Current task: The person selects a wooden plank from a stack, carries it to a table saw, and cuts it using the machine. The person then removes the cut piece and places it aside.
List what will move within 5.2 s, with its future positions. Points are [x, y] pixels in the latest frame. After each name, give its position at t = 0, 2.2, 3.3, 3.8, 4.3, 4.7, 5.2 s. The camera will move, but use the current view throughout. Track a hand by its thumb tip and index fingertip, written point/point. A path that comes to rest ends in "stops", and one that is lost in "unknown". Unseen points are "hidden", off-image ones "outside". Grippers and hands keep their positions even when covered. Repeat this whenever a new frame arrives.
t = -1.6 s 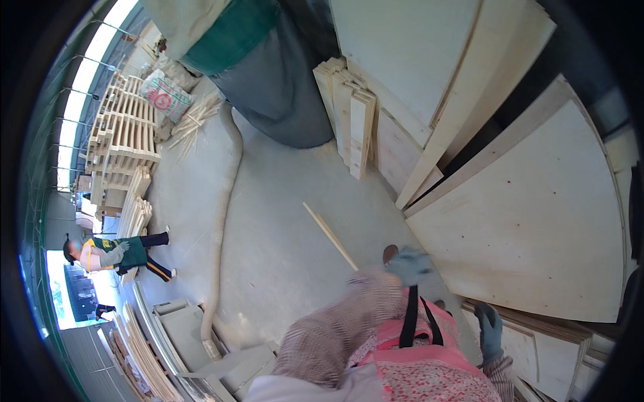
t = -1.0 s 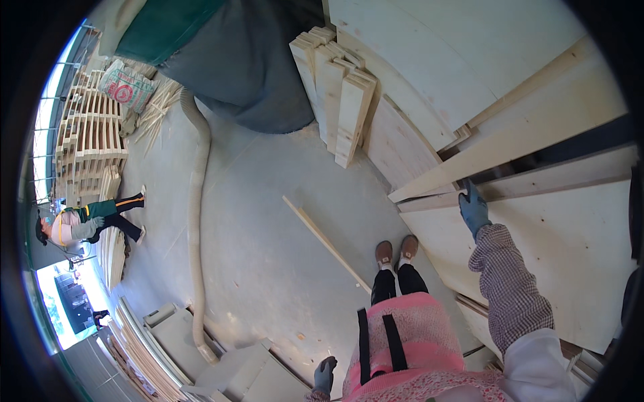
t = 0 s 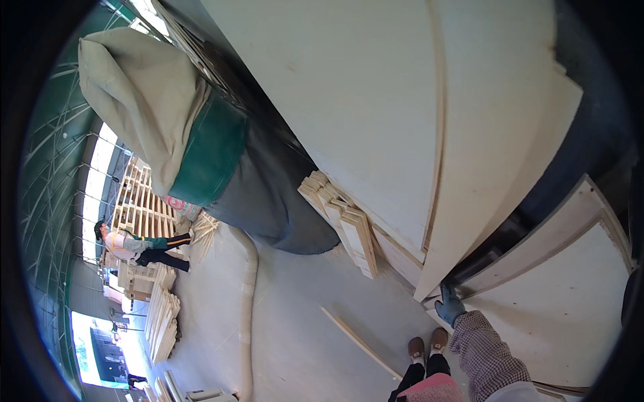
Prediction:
stack of wide knotty plywood panels: [548, 296] [548, 296] [548, 296] [548, 296] [512, 320] [514, 369] outside
left hand: outside [322, 365]/[326, 361] [339, 361]/[346, 357] [337, 379]/[345, 377] [324, 357]/[333, 354] [335, 327]/[341, 323] outside/[460, 370]
right hand: [435, 304]/[445, 282] [463, 227]/[478, 231] unknown

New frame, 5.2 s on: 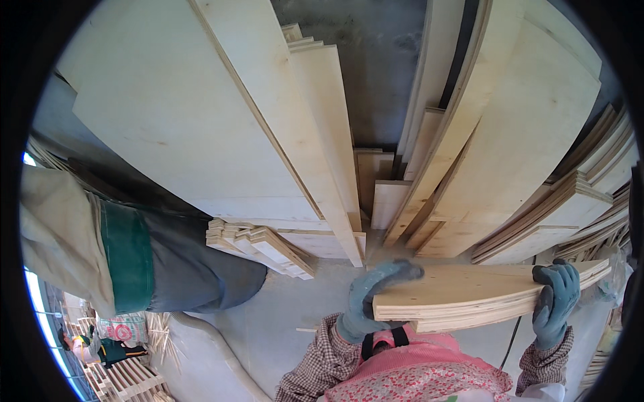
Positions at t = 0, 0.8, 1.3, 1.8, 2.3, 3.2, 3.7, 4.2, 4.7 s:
stack of wide knotty plywood panels: [478, 291] [456, 308] [456, 305] [482, 297] [501, 295] [484, 305] [469, 304] [473, 311] [530, 255]
bunch of long narrow planks: [458, 126] [458, 126] [458, 126] [458, 126] [483, 49] [373, 15] [412, 34] hidden hidden
left hand: [405, 318]/[406, 265] [387, 318]/[408, 295] [374, 206]/[380, 209] [469, 74]/[453, 52] [488, 101]/[467, 84] [380, 62]/[371, 51] [408, 62]/[402, 53] [439, 120]/[421, 63] [518, 290]/[541, 234]
right hand: [543, 289]/[544, 273] [544, 314]/[547, 305] [537, 330]/[543, 306] [541, 322]/[543, 302] [540, 310]/[542, 298] [535, 315]/[542, 299] [542, 314]/[545, 297] [541, 315]/[545, 297] [538, 250]/[548, 225]

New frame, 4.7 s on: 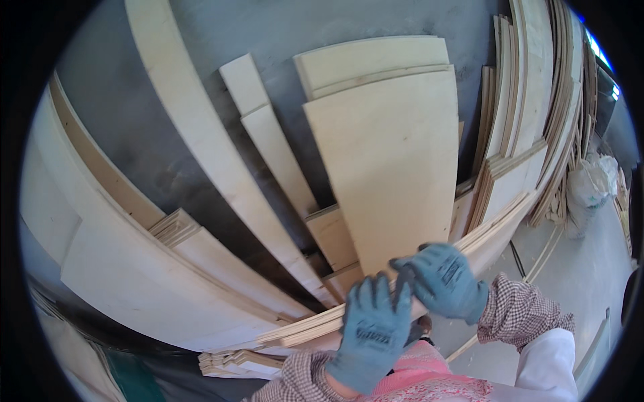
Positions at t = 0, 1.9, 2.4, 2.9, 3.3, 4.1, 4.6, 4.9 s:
stack of wide knotty plywood panels: [402, 296] [449, 340] [453, 331] [460, 320] [460, 330] [453, 337] [455, 324] [459, 322]
bunch of short plywood boards: [372, 60] hidden [466, 235] [460, 250] [470, 286] [461, 281] [454, 291] [435, 305]
left hand: [413, 323]/[399, 279] [445, 361]/[440, 352] [448, 347]/[415, 337] [446, 343]/[416, 335] [442, 353]/[415, 346] [451, 367]/[436, 365] [447, 366]/[428, 367] [448, 368]/[420, 371]
right hand: [413, 287]/[407, 267] [514, 155]/[505, 130] [539, 207]/[523, 180] [540, 216]/[522, 193] [552, 230]/[537, 212] [510, 256]/[493, 243] [496, 270]/[479, 259] [480, 283]/[468, 273]

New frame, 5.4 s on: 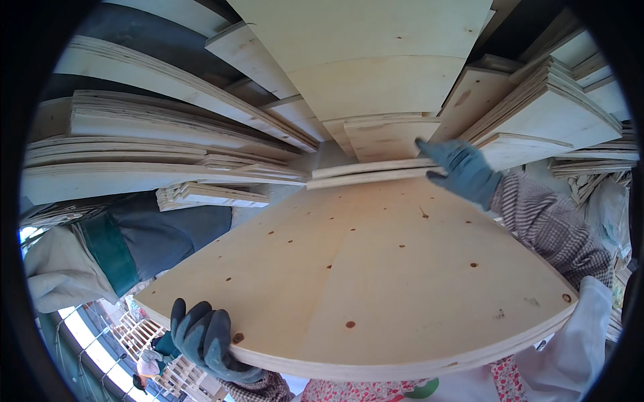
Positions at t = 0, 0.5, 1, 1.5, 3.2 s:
stack of wide knotty plywood panels: [347, 276] [339, 255] [330, 234] [338, 239] [396, 236]
bunch of short plywood boards: [372, 173] [381, 140] stops
tall pale plywood panel: [362, 40] [362, 40] outside outside hidden
left hand: [263, 340]/[221, 315] [279, 325]/[218, 283] [274, 278]/[206, 245] [271, 272]/[206, 241] [207, 311]/[198, 259]

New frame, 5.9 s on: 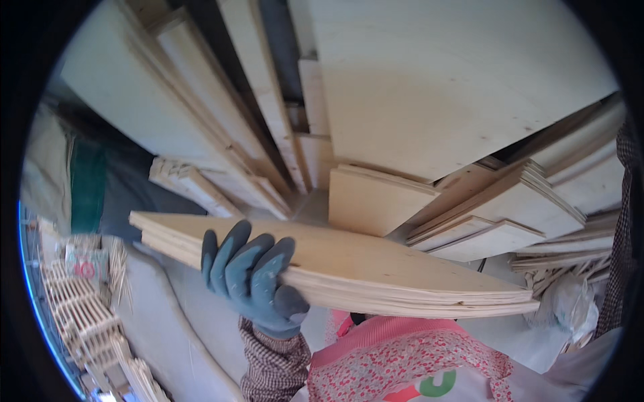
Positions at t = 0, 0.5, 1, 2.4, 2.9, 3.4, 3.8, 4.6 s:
stack of wide knotty plywood panels: [337, 266] [341, 261] [413, 260] [432, 240] [448, 234] [444, 227] [437, 227] [444, 225]
bunch of medium plywood panels: hidden [384, 116] [384, 116] [384, 116] [384, 116] [384, 116] [390, 116] [397, 122]
left hand: [287, 290]/[283, 245] [294, 280]/[290, 228] [293, 280]/[275, 211] [373, 231]/[338, 203] [428, 238]/[387, 229] [421, 222]/[379, 216] [402, 212]/[376, 212] [415, 217]/[382, 222]

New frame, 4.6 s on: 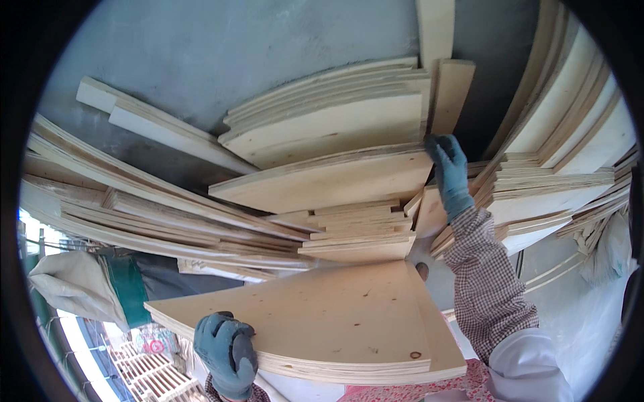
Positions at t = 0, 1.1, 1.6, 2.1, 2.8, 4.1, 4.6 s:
stack of wide knotty plywood panels: [327, 322] [327, 310] [320, 295] [323, 266] [315, 225] [353, 185] [367, 212]
bunch of medium plywood panels: [327, 181] [330, 167] stops
left hand: [246, 342]/[243, 337] [244, 342]/[236, 327] [234, 329]/[240, 316] [229, 281]/[229, 268] [233, 231]/[225, 213] [224, 170]/[234, 174] [248, 164]/[240, 156]
right hand: [430, 143]/[428, 140] [411, 213]/[404, 204] [412, 208]/[408, 202] [427, 201]/[427, 176] [426, 202]/[430, 183] [510, 201]/[514, 182] [502, 191]/[509, 169]

